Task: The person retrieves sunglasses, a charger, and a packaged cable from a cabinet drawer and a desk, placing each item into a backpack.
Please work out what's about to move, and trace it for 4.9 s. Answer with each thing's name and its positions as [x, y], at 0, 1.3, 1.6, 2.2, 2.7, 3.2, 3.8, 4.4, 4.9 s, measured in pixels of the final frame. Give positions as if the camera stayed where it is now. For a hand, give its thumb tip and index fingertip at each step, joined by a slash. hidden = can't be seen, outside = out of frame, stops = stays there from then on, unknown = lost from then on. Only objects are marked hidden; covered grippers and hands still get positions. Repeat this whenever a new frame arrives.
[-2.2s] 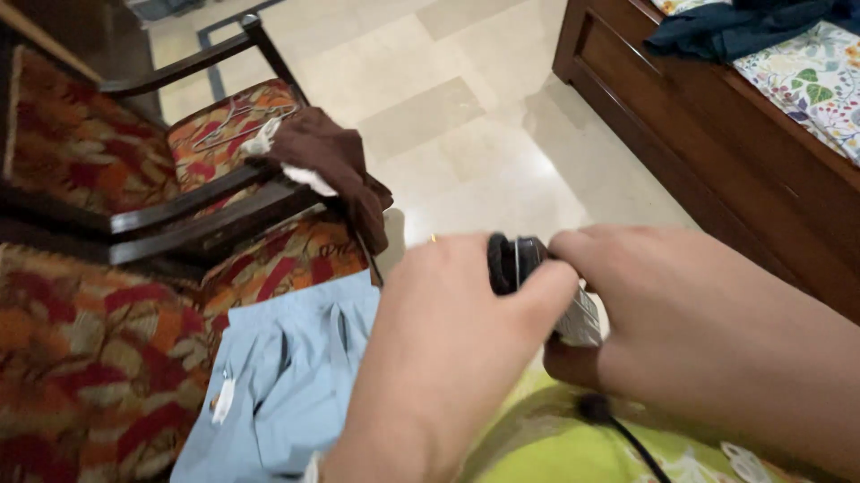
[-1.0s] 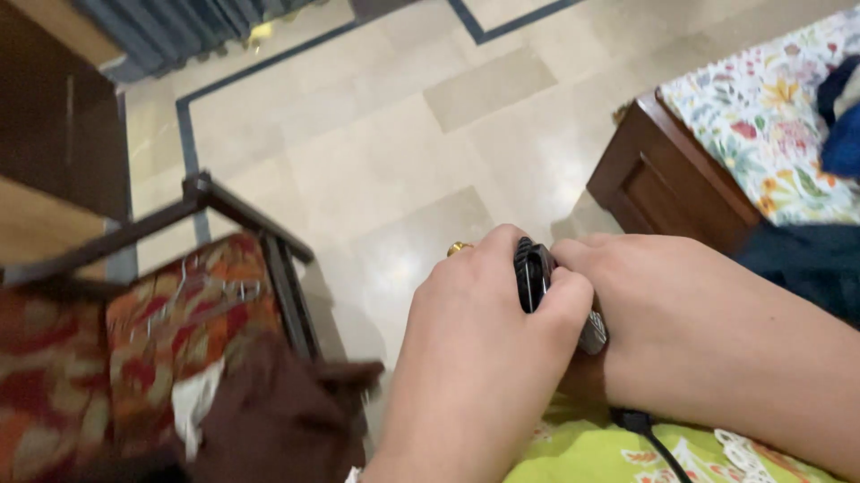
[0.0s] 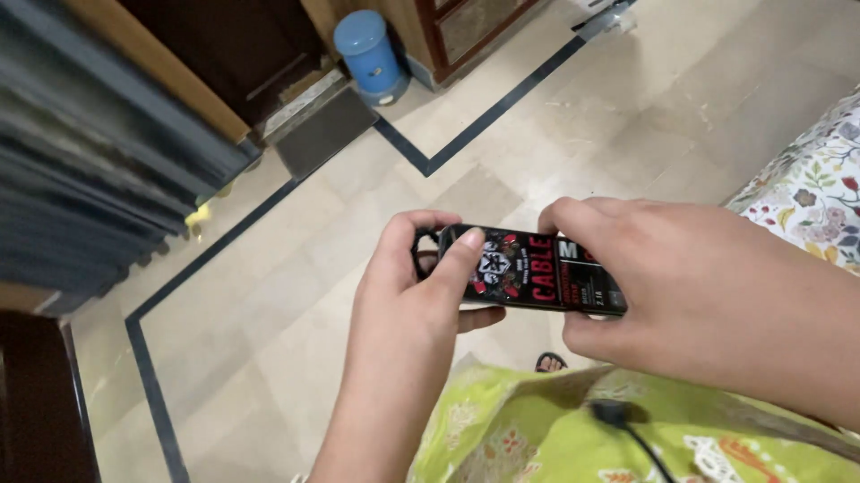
black and red packaged cable box: [551, 272] outside outside outside outside outside outside outside outside
left hand: [475, 235]/[465, 220] outside outside outside outside outside outside outside outside
right hand: [567, 330]/[570, 254] outside outside outside outside outside outside outside outside

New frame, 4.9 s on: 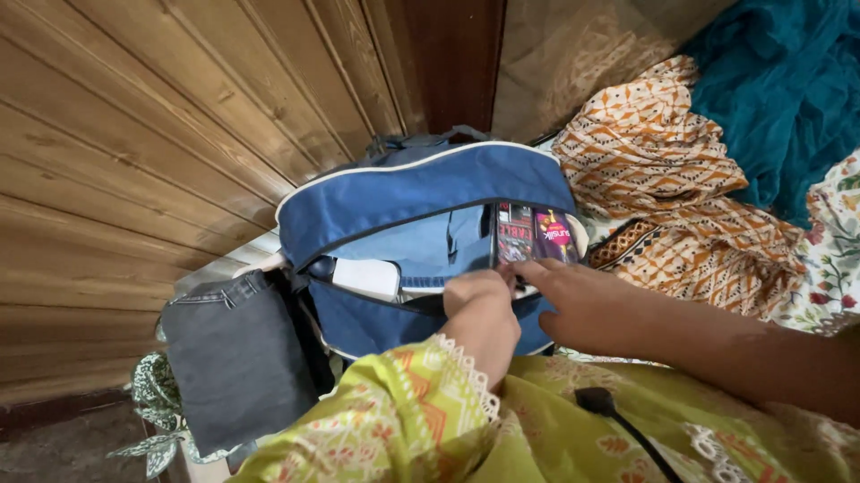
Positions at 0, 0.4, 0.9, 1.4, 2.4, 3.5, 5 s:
left hand: [505, 264]/[504, 276] [510, 269]/[504, 280] [521, 266]/[511, 259] [517, 288]/[519, 253] [422, 285]/[389, 226] [422, 294]/[401, 244] outside
right hand: [546, 323]/[506, 263] [561, 325]/[520, 264] [556, 319]/[532, 261] [564, 320]/[524, 276] [483, 271]/[465, 214] [487, 283]/[446, 235] outside

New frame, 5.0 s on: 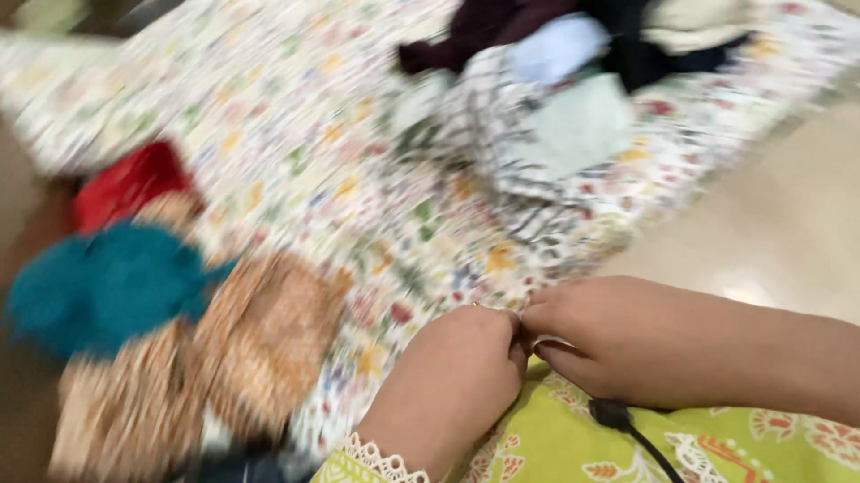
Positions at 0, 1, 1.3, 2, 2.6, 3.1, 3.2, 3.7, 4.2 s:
left hand: [513, 349]/[502, 360] outside outside outside outside outside outside outside outside
right hand: [550, 359]/[542, 353] outside outside outside outside outside outside outside outside

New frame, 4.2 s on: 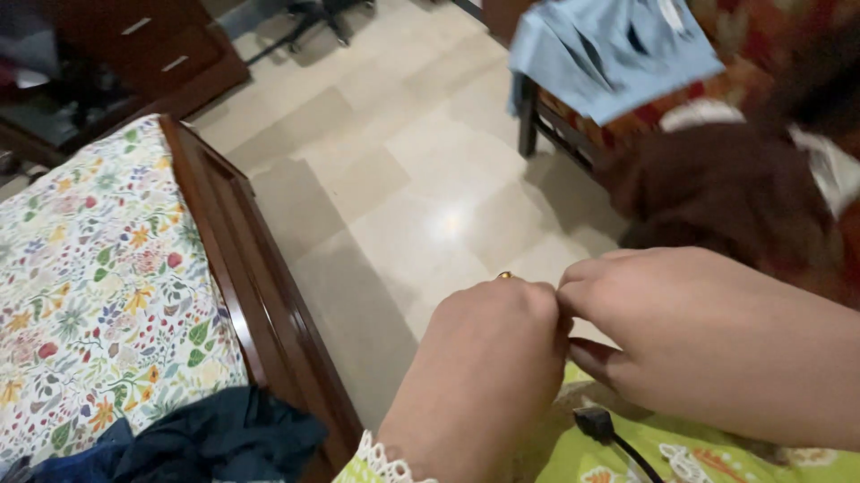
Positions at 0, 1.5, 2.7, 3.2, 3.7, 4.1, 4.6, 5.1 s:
left hand: [548, 380]/[536, 361] outside outside outside outside outside outside outside
right hand: [590, 355]/[617, 344] outside outside outside outside outside outside outside

